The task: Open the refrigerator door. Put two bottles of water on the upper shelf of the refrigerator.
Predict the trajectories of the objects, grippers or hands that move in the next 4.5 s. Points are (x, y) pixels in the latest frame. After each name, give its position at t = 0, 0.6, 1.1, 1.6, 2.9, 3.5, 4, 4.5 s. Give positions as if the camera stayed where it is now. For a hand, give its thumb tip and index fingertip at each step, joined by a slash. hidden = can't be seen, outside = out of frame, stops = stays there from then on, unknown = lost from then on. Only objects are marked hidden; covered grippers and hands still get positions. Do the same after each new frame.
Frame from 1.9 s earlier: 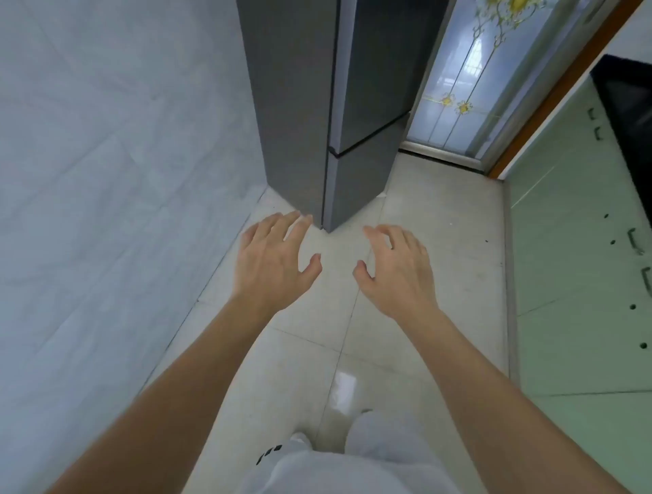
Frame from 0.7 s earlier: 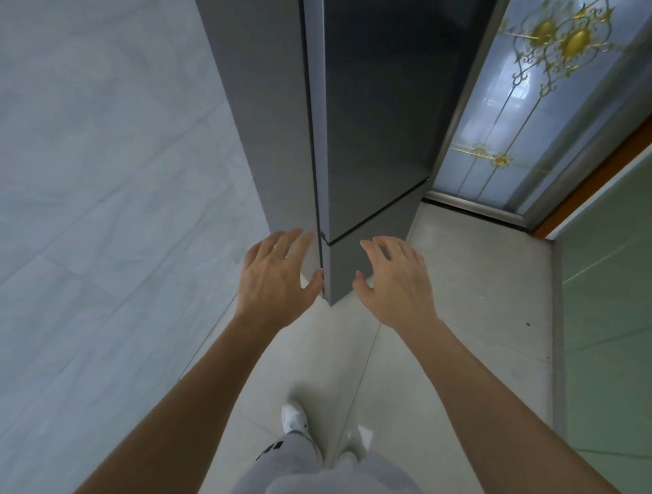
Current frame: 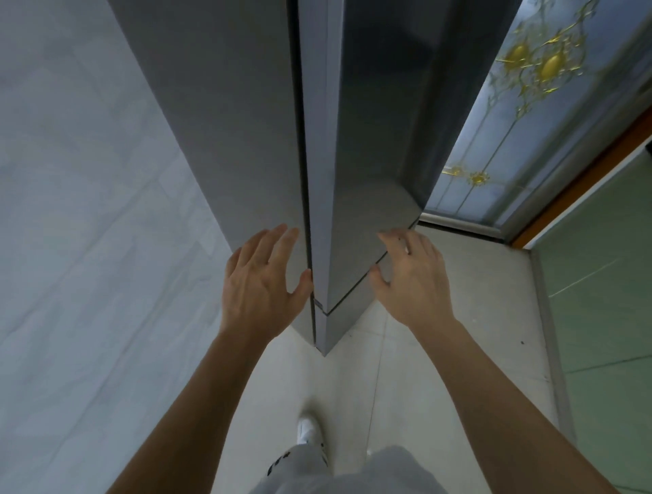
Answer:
gray upper refrigerator door: (395, 127) (395, 127) (395, 127) outside (617, 26) (614, 81) (626, 51) (613, 29)
left hand: (308, 271)/(291, 233) (308, 221)/(292, 183) (319, 166)/(310, 74) (322, 165)/(321, 55) (389, 169)/(403, 107) (568, 206)/(613, 148) (603, 154)/(637, 108) (577, 123)/(609, 74)
right hand: (380, 266)/(386, 241) (384, 205)/(390, 176) outside outside (534, 51)/(505, 38) (639, 215)/(645, 175) (647, 187)/outside (642, 139)/outside

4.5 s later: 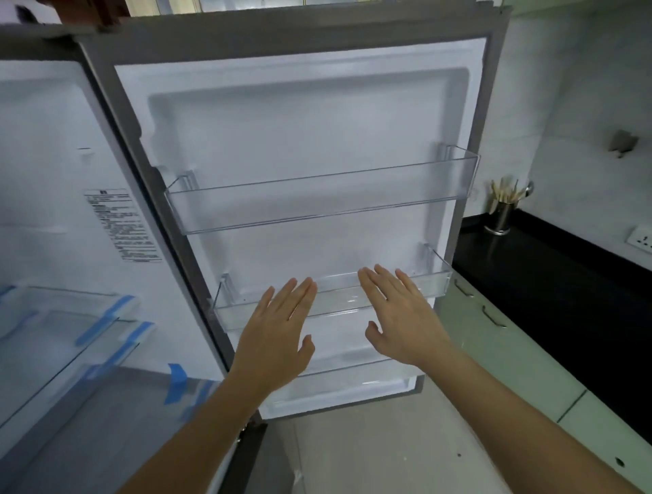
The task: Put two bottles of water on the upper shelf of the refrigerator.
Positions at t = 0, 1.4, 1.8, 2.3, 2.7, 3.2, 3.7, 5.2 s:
gray upper refrigerator door: (314, 222) (408, 359) stops
left hand: (310, 340)/(309, 289) (515, 433)/(523, 380) outside outside outside unknown
right hand: (375, 328)/(367, 277) (560, 448)/(563, 401) outside outside unknown

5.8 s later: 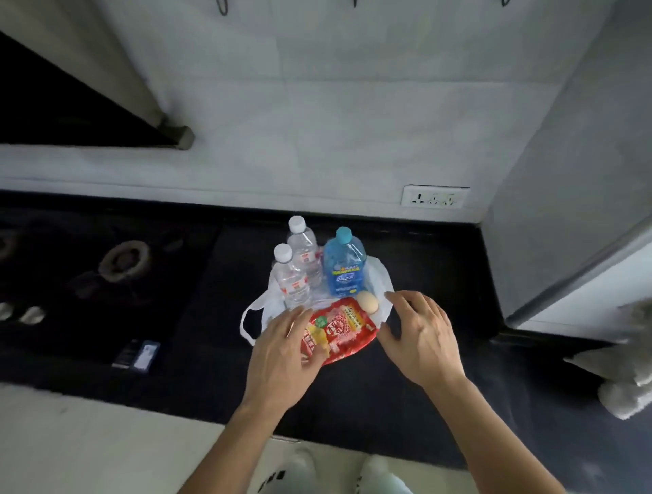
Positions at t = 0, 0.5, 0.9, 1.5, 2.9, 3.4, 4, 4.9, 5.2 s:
clear water bottle with white cap: (291, 279) (291, 279) (290, 279) (290, 277) (253, 278) (149, 357) outside hidden hidden
large blue water bottle: (344, 264) (344, 264) (344, 263) (346, 264) (339, 272) (240, 320) outside outside hidden
left hand: (323, 345)/(309, 312) (285, 317)/(263, 290) (305, 298)/(282, 267) (309, 291)/(294, 268) (287, 281)/(264, 258) (186, 348)/(150, 335) outside unknown
right hand: (383, 331)/(390, 303) (354, 296)/(373, 267) (344, 286)/(358, 248) (337, 289)/(345, 254) (321, 278)/(345, 246) (213, 347)/(237, 293) outside unknown

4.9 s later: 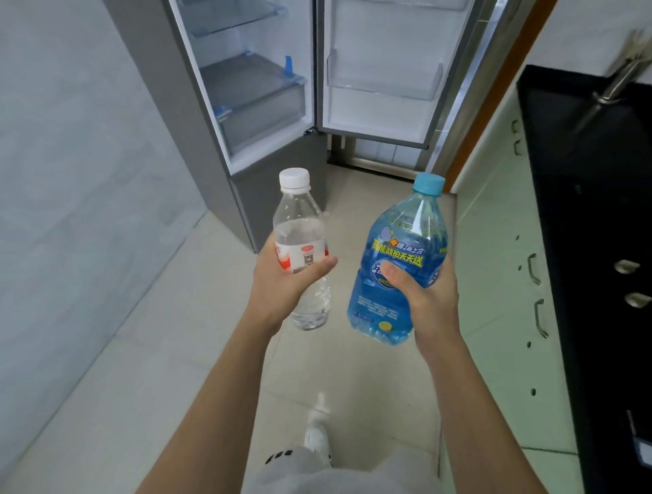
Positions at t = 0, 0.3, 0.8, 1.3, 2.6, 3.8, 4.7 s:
clear water bottle with white cap: (303, 252) (280, 200) (298, 92) (299, 46) outside outside outside
large blue water bottle: (398, 263) (366, 203) (368, 91) (355, 45) outside outside outside
left hand: (333, 261)/(312, 238) (307, 212)/(288, 197) (317, 103)/(298, 105) (315, 57)/(295, 63) outside/(242, 9) outside outside
right hand: (380, 270)/(407, 239) (353, 220)/(377, 197) (352, 120)/(372, 98) (344, 64)/(354, 60) outside outside outside

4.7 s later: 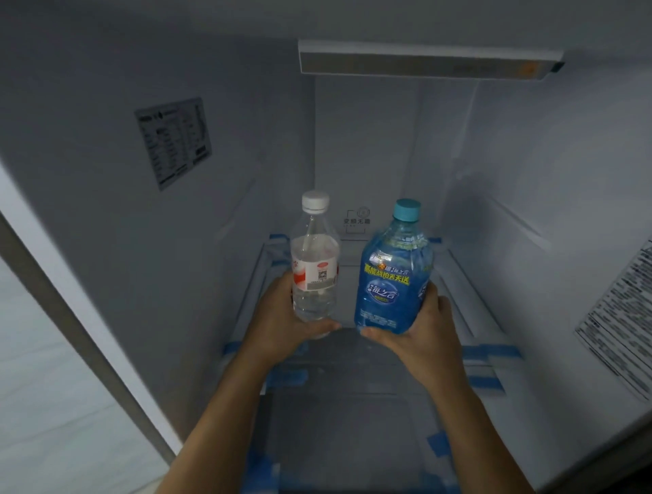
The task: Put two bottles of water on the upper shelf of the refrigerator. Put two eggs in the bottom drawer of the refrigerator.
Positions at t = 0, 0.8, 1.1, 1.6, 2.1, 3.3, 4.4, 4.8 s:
clear water bottle with white cap: (315, 263) (306, 220) (307, 218) (310, 223) (310, 223) hidden hidden hidden
large blue water bottle: (394, 273) (363, 225) (362, 225) (364, 226) (364, 226) hidden hidden hidden
left hand: (340, 328)/(322, 282) (324, 267)/(303, 242) (323, 268)/(299, 240) (335, 363)/(324, 317) (374, 491)/(360, 426) outside unknown
right hand: (359, 339)/(404, 283) (342, 273)/(364, 255) (348, 278)/(373, 263) (375, 358)/(394, 323) (393, 482)/(407, 426) unknown

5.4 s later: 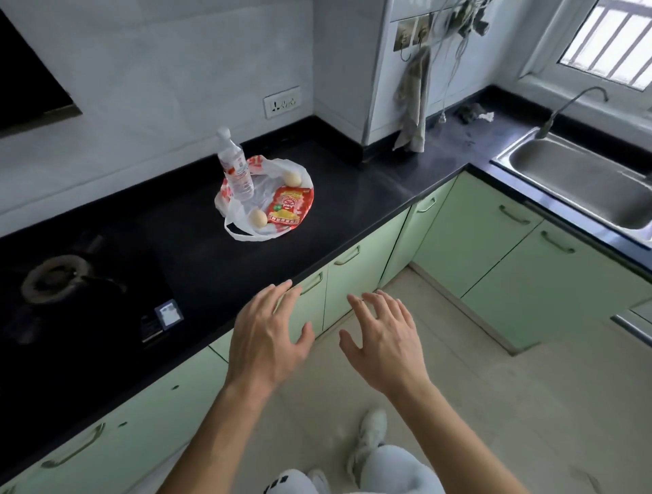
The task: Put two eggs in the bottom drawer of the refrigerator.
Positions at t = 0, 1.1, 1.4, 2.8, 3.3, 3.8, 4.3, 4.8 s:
light brown egg: (259, 218) (259, 218) (259, 218) (257, 214) (253, 213) (248, 194) (259, 155) (248, 148)
light brown egg: (292, 178) (292, 178) (292, 178) (288, 182) (289, 182) (287, 168) (299, 136) (290, 141)
left hand: (307, 324)/(295, 290) (283, 204)/(264, 189) (272, 203)/(253, 191) (269, 213)/(255, 212) (267, 212)/(252, 212) (261, 190)/(256, 193) (278, 150)/(270, 159) (266, 146)/(261, 150)
right hand: (343, 332)/(355, 300) (314, 175)/(313, 168) (304, 177)/(305, 170) (285, 188)/(288, 179) (284, 188)/(289, 179) (280, 175)/(285, 171) (284, 145)/(291, 142) (274, 147)/(282, 151)

